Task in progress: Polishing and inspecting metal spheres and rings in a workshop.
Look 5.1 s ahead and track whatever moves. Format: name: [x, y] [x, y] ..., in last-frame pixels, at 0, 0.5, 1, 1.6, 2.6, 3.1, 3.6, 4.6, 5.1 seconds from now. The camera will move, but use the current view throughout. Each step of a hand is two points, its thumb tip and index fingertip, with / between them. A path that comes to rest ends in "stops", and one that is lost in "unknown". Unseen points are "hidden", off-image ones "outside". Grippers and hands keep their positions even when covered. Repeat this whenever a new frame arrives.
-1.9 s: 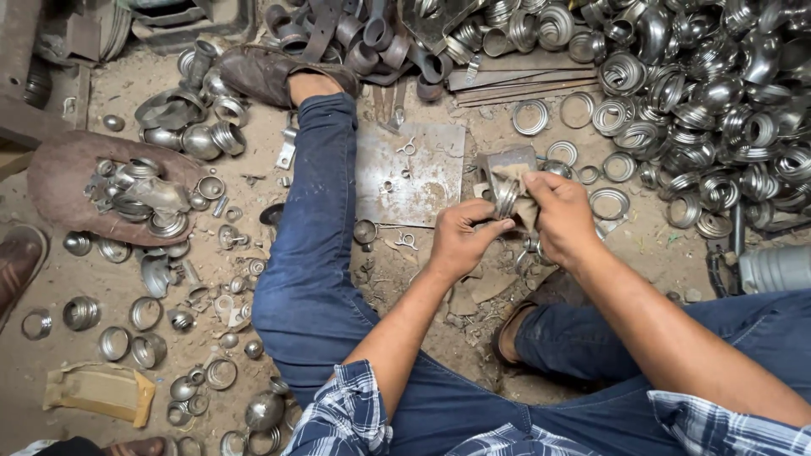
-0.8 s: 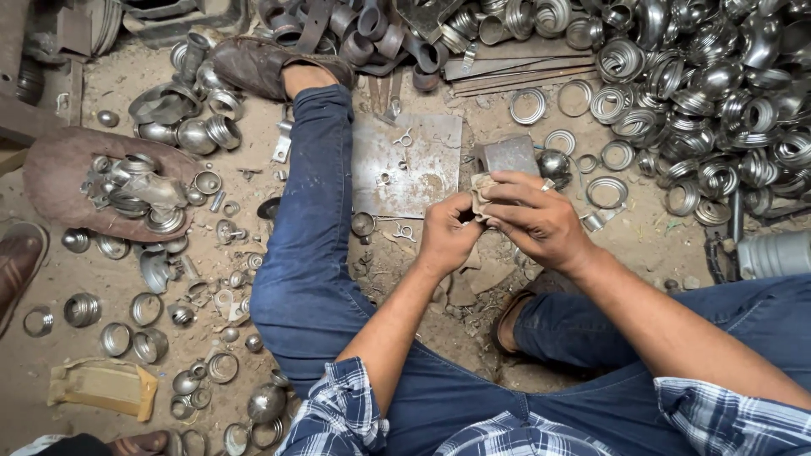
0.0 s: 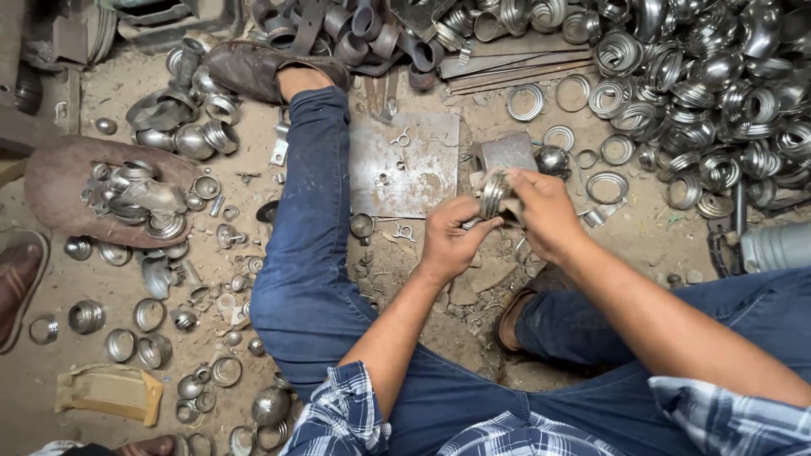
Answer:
beige polishing cloth: [511, 191] [511, 170] [501, 163] [497, 160] [508, 171] [513, 176] [502, 186] [513, 213] [504, 208]
left hand: [497, 223]/[496, 212] [490, 212]/[490, 199] [492, 214]/[493, 204] [494, 212]/[497, 200] [506, 221]/[486, 165] [466, 183]/[481, 172] [492, 210]/[496, 187] [504, 228]/[496, 179] [498, 215]/[494, 177]
right hand: [513, 173]/[493, 177] [513, 177]/[509, 164] [502, 184]/[498, 163] [516, 176]/[489, 161] [500, 195]/[482, 214] [518, 180]/[511, 164] [506, 193]/[512, 189] [506, 201]/[517, 192] [505, 198]/[505, 184]

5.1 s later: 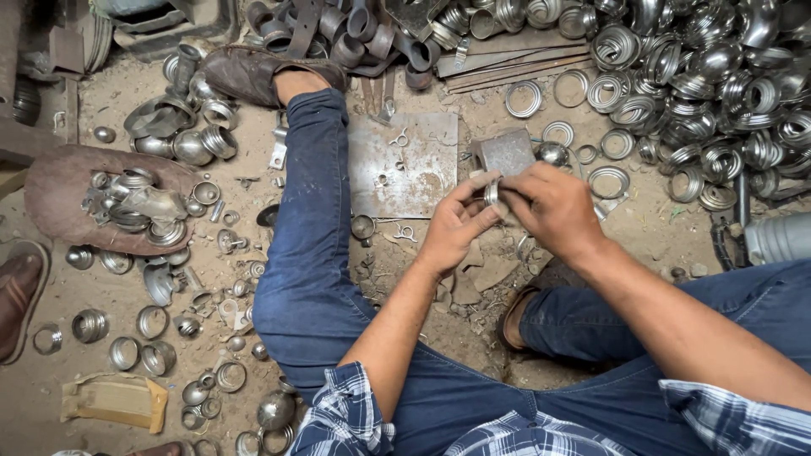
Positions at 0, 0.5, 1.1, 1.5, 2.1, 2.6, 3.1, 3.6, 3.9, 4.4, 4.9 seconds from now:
ridged steel ring: [492, 191] [489, 198] [488, 195] [481, 193] [478, 190] [484, 192] [479, 189] [486, 196] [482, 194] [490, 200] [475, 196]
beige polishing cloth: [504, 205] [509, 223] [502, 207] [498, 197] [492, 183] [498, 204] [488, 187] [515, 230] [506, 196] [502, 180] [518, 197]
left hand: [499, 212]/[494, 175] [503, 229]/[492, 173] [493, 210]/[492, 173] [490, 214]/[482, 170] [490, 210]/[481, 170] [492, 211]/[483, 161] [480, 200]/[483, 170] [496, 222]/[490, 171] [493, 224]/[480, 163] [504, 228]/[491, 169] [493, 230]/[474, 160]
right hand: [505, 195]/[506, 181] [500, 216]/[493, 216] [497, 204]/[499, 187] [493, 213]/[492, 205] [494, 206]/[488, 185] [496, 199]/[493, 191] [495, 209]/[485, 185] [504, 203]/[493, 219] [503, 190]/[503, 168] [506, 206]/[493, 185] [529, 177]/[523, 169]

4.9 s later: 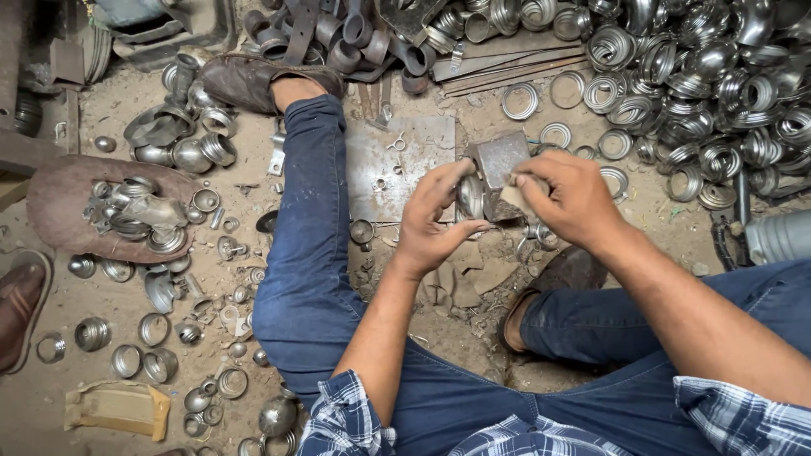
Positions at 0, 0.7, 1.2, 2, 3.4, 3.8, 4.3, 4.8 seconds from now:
ridged steel ring: [470, 198] [469, 207] [472, 203] [492, 202] [525, 175] [577, 84] hidden hidden
beige polishing cloth: [513, 198] [491, 211] [503, 212] [502, 205] [551, 207] [569, 173] hidden hidden
ridged steel ring: hidden hidden hidden hidden [469, 217] [469, 217] [472, 211] [463, 194]
left hand: [489, 230]/[468, 162] [490, 237]/[478, 174] [488, 232]/[478, 176] [495, 214]/[495, 187] [478, 243]/[470, 228] [477, 266]/[472, 244] [479, 248]/[474, 226] [475, 209]/[465, 175]
right hand: [524, 178]/[518, 169] [495, 225]/[486, 214] [502, 194]/[485, 195] [504, 203]/[507, 194] [542, 175]/[535, 178] [572, 128]/[560, 123] [533, 162]/[522, 153] [522, 221]/[524, 154]

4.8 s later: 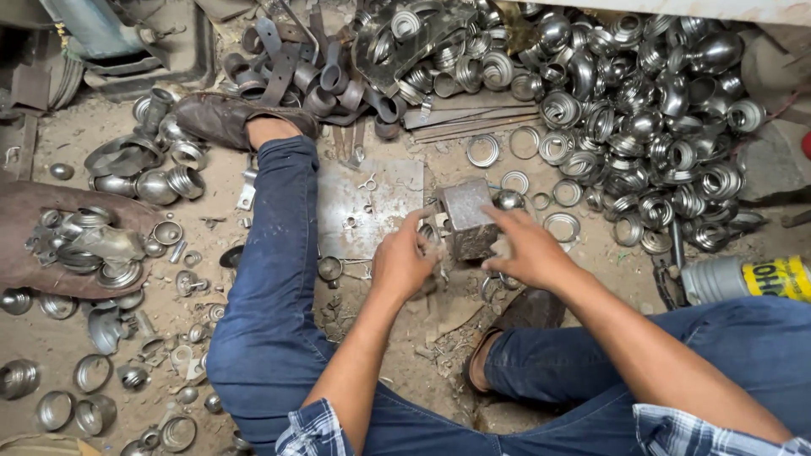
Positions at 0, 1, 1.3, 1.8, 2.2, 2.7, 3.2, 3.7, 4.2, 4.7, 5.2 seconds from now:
beige polishing cloth: hidden [478, 262] [484, 237] [462, 233] [473, 226] [488, 217] [468, 237] [496, 232] [476, 236] [486, 227] [482, 226]
ridged steel ring: [427, 237] [444, 244] [453, 239] [455, 240] [467, 241] [475, 242] [463, 242] [488, 239] [468, 250] [482, 243] [470, 245]
left hand: [439, 251]/[429, 219] [450, 254]/[453, 229] [446, 242]/[451, 224] [478, 256]/[471, 246] [480, 262]/[472, 253] [484, 261]/[473, 251] [474, 256]/[473, 245] [485, 271]/[484, 255] [480, 263]/[478, 247] [484, 263]/[481, 252] [475, 260]/[472, 247]
right hand: [482, 263]/[484, 201] [457, 264]/[451, 258] [476, 225]/[468, 218] [470, 228]/[452, 218] [482, 229]/[462, 209] [489, 209]/[482, 177] [467, 236]/[454, 221] [496, 213]/[478, 201] [471, 234]/[459, 208] [487, 208]/[466, 211] [475, 223]/[463, 200]

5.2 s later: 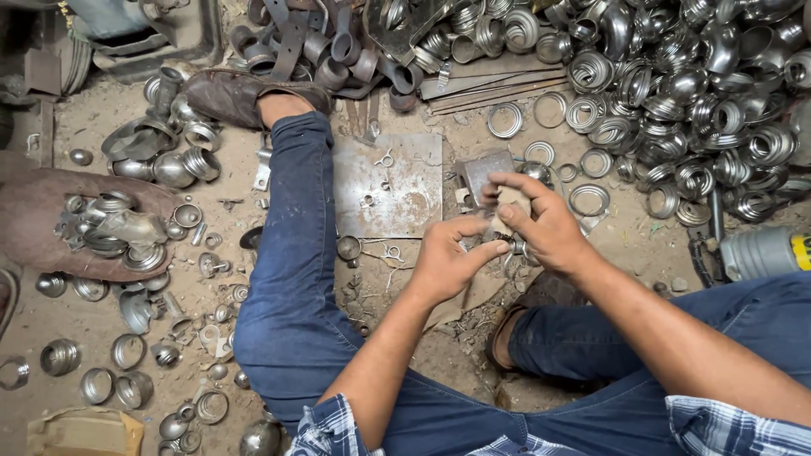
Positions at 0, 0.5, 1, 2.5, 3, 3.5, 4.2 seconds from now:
beige polishing cloth: [509, 209] [519, 210] [505, 214] [531, 206] [525, 202] [519, 199] [524, 204]
ridged steel ring: [499, 232] [509, 231] [491, 228] [497, 212] [492, 231] [511, 213] [518, 212]
left hand: [503, 246]/[500, 232] [515, 253]/[511, 238] [504, 246]/[503, 227] [494, 234]/[497, 222] [506, 238]/[502, 241] [511, 240]/[513, 228] [519, 242]/[520, 230]
right hand: [503, 206]/[489, 182] [526, 188]/[500, 201] [502, 207]/[488, 195] [520, 194]/[502, 182] [507, 220]/[486, 204] [533, 180]/[494, 178] [529, 183]/[508, 172]

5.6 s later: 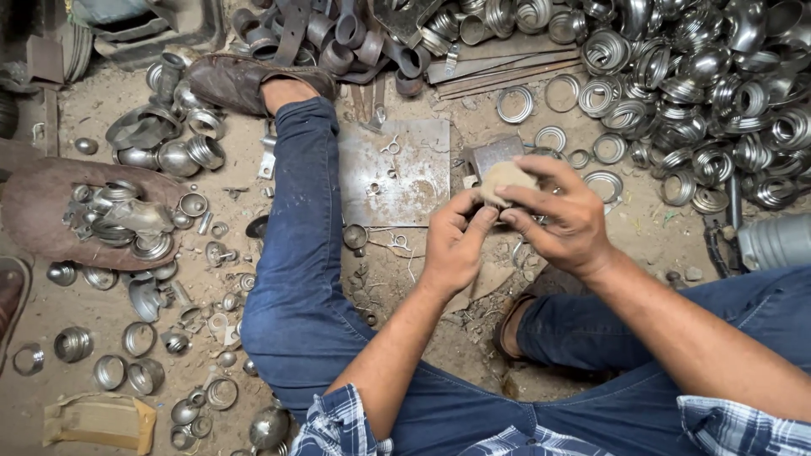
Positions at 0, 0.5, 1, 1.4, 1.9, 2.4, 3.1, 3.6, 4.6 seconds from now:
ridged steel ring: [495, 203] [502, 196] [500, 197] [507, 190] [492, 201] [511, 196] [504, 190] [515, 196] [485, 200]
left hand: [493, 209]/[501, 196] [496, 211]/[505, 199] [494, 210]/[504, 194] [502, 217]/[507, 198] [494, 212]/[501, 194] [511, 226]/[513, 210] [500, 218]/[499, 208] [519, 229]/[506, 189] [498, 224]/[489, 171]
right hand: [505, 212]/[502, 189] [519, 192]/[514, 172] [513, 196]/[502, 177] [531, 173]/[507, 162] [520, 204]/[499, 194] [525, 188]/[520, 174] [520, 192]/[515, 170] [513, 198]/[502, 200] [502, 224]/[497, 196]

